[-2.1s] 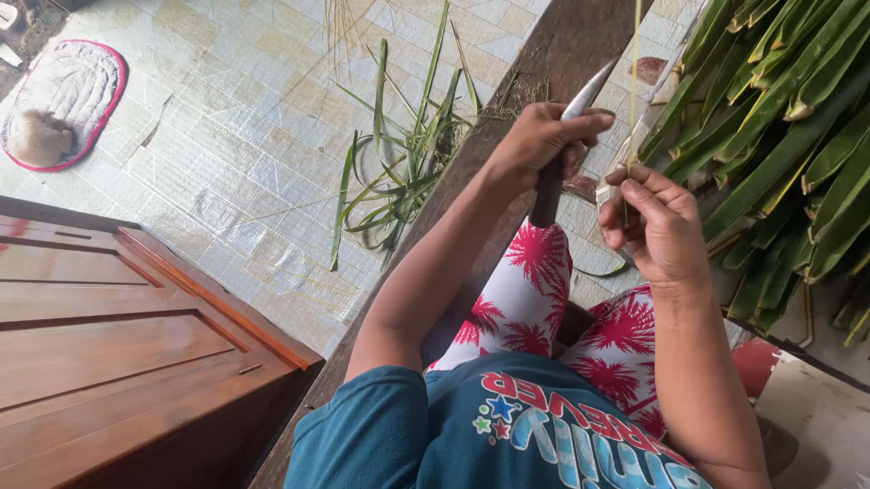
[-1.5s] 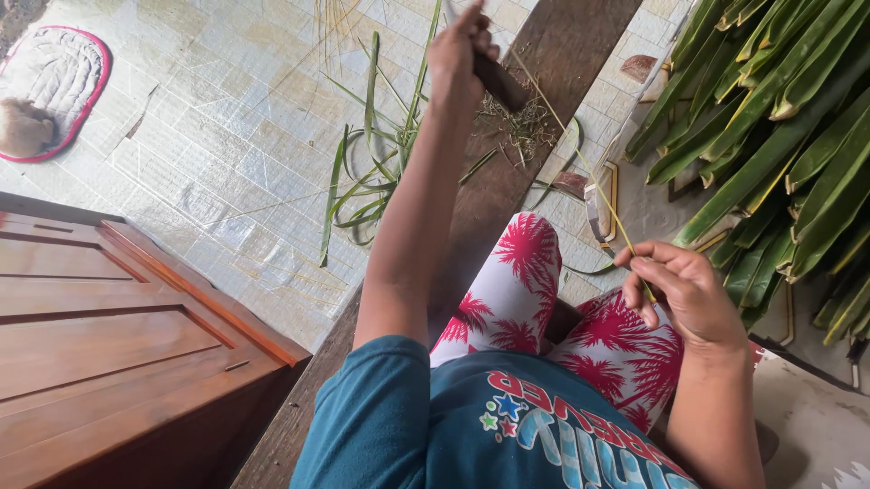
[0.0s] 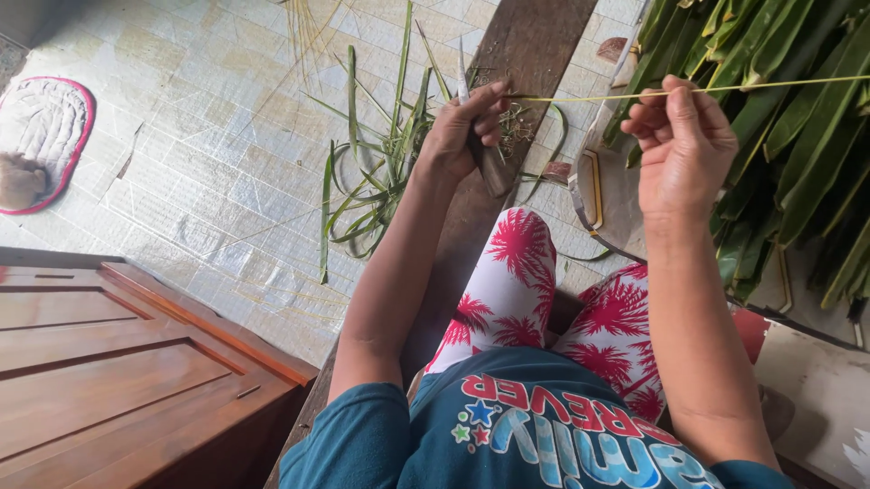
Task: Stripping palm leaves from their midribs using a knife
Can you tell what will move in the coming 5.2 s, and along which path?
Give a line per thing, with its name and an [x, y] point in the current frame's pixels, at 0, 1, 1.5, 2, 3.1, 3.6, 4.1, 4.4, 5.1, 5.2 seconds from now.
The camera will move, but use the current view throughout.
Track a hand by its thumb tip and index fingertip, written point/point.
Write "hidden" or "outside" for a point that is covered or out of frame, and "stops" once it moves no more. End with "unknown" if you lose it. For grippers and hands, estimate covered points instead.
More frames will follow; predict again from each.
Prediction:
knife with dark wooden handle: [476, 129] [449, 127] [488, 139] [508, 149] [483, 158] [477, 157] [467, 140] [455, 144] [469, 148] [474, 150]
thin yellow palm midrib: [693, 91] [694, 127] [606, 171] [593, 203] [601, 248] [594, 245] [594, 249] [589, 245] [581, 251] [582, 253]
left hand: [495, 89]/[506, 89] [445, 73]/[454, 78] [517, 106]/[525, 114] [500, 101]/[541, 111] [505, 132]/[511, 138] [501, 133]/[509, 134] [485, 108]/[492, 87] [476, 104]/[486, 96] [487, 114]/[496, 99] [493, 116]/[505, 100]

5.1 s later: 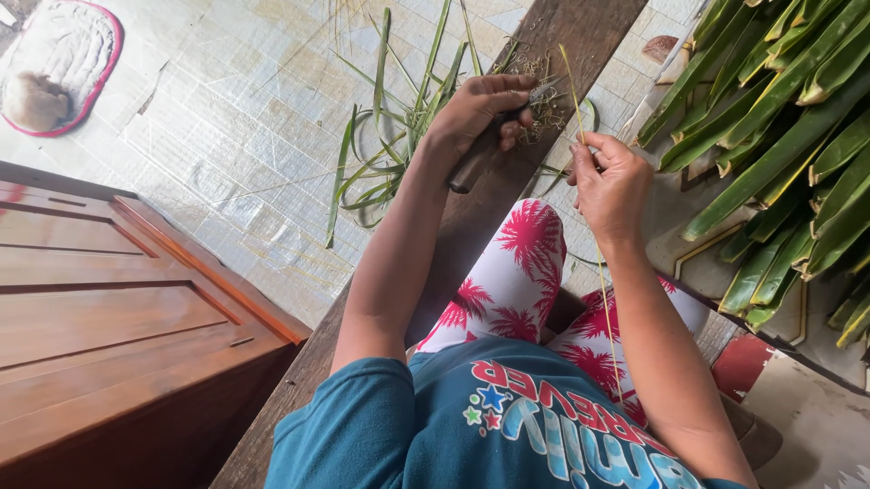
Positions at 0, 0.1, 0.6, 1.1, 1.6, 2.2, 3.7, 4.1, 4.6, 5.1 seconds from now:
knife with dark wooden handle: [499, 130] [504, 132] [509, 141] [496, 117] [494, 119] [436, 103] [489, 117] [486, 117] [438, 120] [517, 154]
thin yellow palm midrib: [598, 251] [599, 253] [605, 258] [608, 260] [607, 257] [619, 254] [613, 261] [614, 260] [619, 261] [627, 264]
left hand: [523, 97]/[534, 83] [529, 99]/[545, 84] [543, 108]/[552, 106] [519, 78]/[529, 68] [517, 76]/[522, 75] [454, 63]/[461, 56] [513, 81]/[524, 73] [515, 80]/[524, 75] [465, 68]/[474, 58] [549, 125]/[557, 120]
right hand: [575, 150]/[574, 140] [573, 151]/[575, 139] [573, 157]/[571, 145] [571, 163]/[570, 153] [568, 162]/[565, 152] [580, 156]/[572, 157] [572, 164]/[567, 157] [574, 162]/[569, 154] [581, 158]/[570, 164] [586, 158]/[580, 156]

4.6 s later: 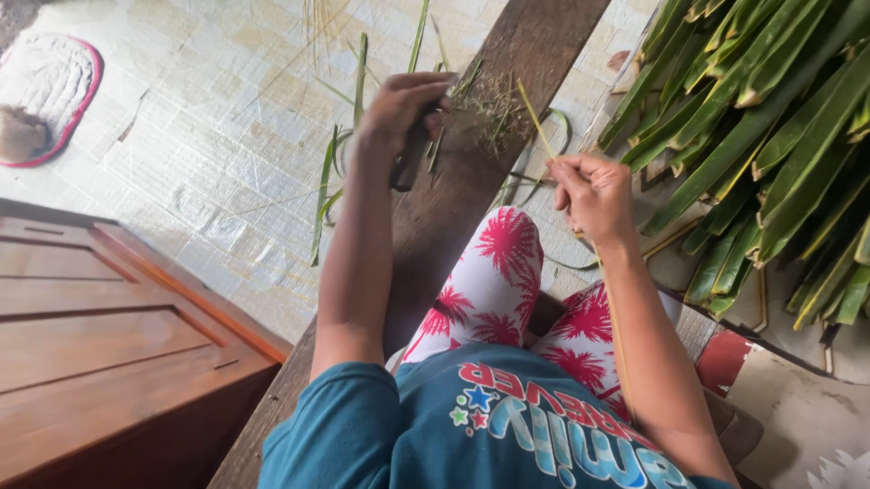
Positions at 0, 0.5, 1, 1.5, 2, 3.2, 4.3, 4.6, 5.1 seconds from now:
knife with dark wooden handle: [419, 133] [496, 163] [471, 135] [431, 126] [505, 160] [508, 166] [511, 165] [496, 151] [452, 125]
left hand: [442, 84]/[451, 74] [525, 135]/[533, 129] [494, 98]/[506, 93] [449, 84]/[459, 70] [532, 131]/[540, 123] [535, 136]/[544, 130] [538, 139]/[547, 132] [519, 122]/[527, 116] [467, 77]/[476, 66]
right hand: [556, 164]/[546, 170] [560, 164]/[555, 162] [554, 169]/[547, 173] [559, 174]/[549, 174] [557, 159]/[557, 147] [562, 157]/[561, 150] [570, 159]/[566, 159] [565, 165]/[561, 161] [556, 175]/[548, 174]

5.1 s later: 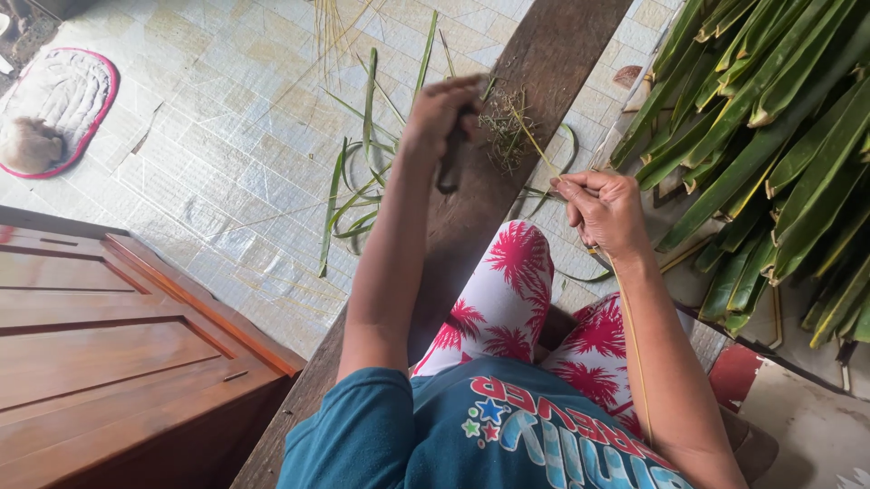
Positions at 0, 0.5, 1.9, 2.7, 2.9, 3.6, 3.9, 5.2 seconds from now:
knife with dark wooden handle: [457, 133] [509, 172] [493, 155] [449, 135] [484, 151] [465, 122] [507, 157] [500, 158]
left hand: [472, 86]/[481, 75] [531, 142]/[541, 133] [523, 117]/[533, 116] [463, 86]/[473, 80] [514, 118]/[528, 107] [476, 77]/[487, 65] [530, 128]/[540, 118] [529, 126]/[543, 122]
right hand: [560, 183]/[553, 183] [559, 167]/[556, 158] [565, 166]/[556, 164] [553, 178]/[543, 179] [561, 160]/[556, 157] [561, 176]/[555, 172] [564, 161]/[566, 149] [564, 155]/[560, 160]

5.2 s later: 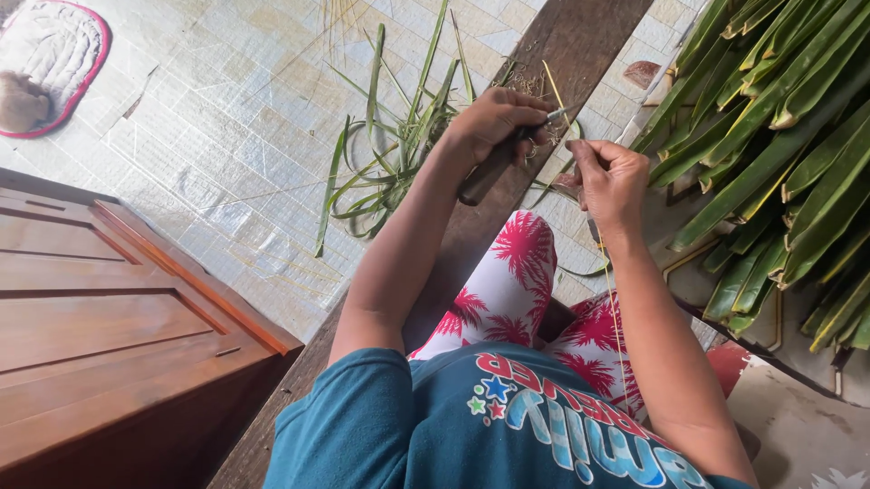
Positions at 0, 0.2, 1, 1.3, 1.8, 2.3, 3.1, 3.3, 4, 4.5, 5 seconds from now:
knife with dark wooden handle: [508, 147] [517, 154] [477, 124] [477, 125] [490, 132] [516, 150] [464, 120] [519, 153] [489, 128] [477, 122] [494, 135]
left hand: [540, 116]/[554, 113] [550, 131]/[560, 127] [507, 80]/[518, 80] [506, 78]/[515, 77] [520, 96]/[534, 88] [546, 121]/[552, 116] [486, 75]/[499, 68] [547, 121]/[556, 118] [516, 90]/[525, 90] [507, 80]/[515, 77] [518, 99]/[525, 98]
right hand: [575, 147]/[570, 152] [573, 147]/[568, 146] [572, 161]/[563, 158] [569, 160]/[561, 156] [573, 153]/[570, 149] [568, 146]/[567, 139] [560, 154]/[557, 151] [568, 143]/[565, 141] [561, 155]/[559, 145] stops

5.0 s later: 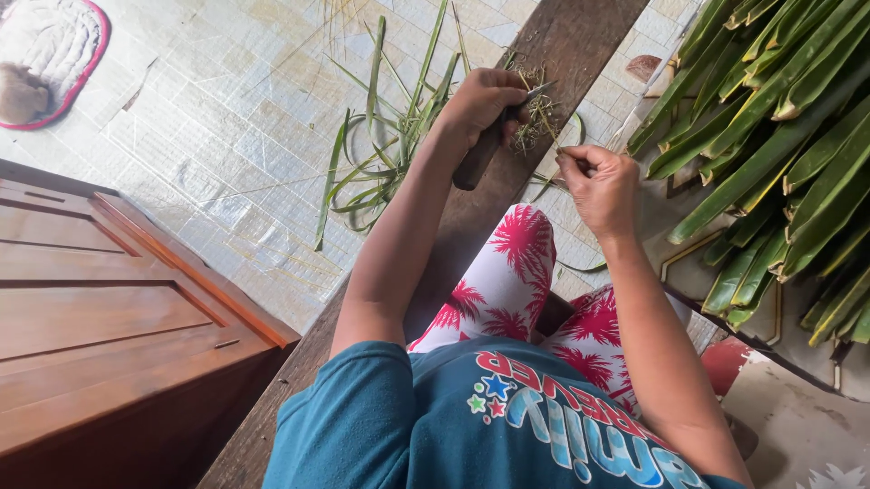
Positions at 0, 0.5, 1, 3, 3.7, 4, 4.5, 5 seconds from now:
knife with dark wooden handle: [496, 132] [466, 117] [494, 91] [284, 203] [301, 154] [415, 66] [579, 83] [574, 90]
left hand: [521, 95]/[529, 95] [496, 70]/[495, 87] [517, 90]/[524, 79] [272, 178]/[262, 179] [307, 114]/[316, 116] [427, 14]/[441, 16] [596, 32]/[621, 34] [592, 39]/[614, 43]
right hand: [564, 159]/[560, 154] [574, 154]/[570, 150] [594, 149]/[590, 149] unknown

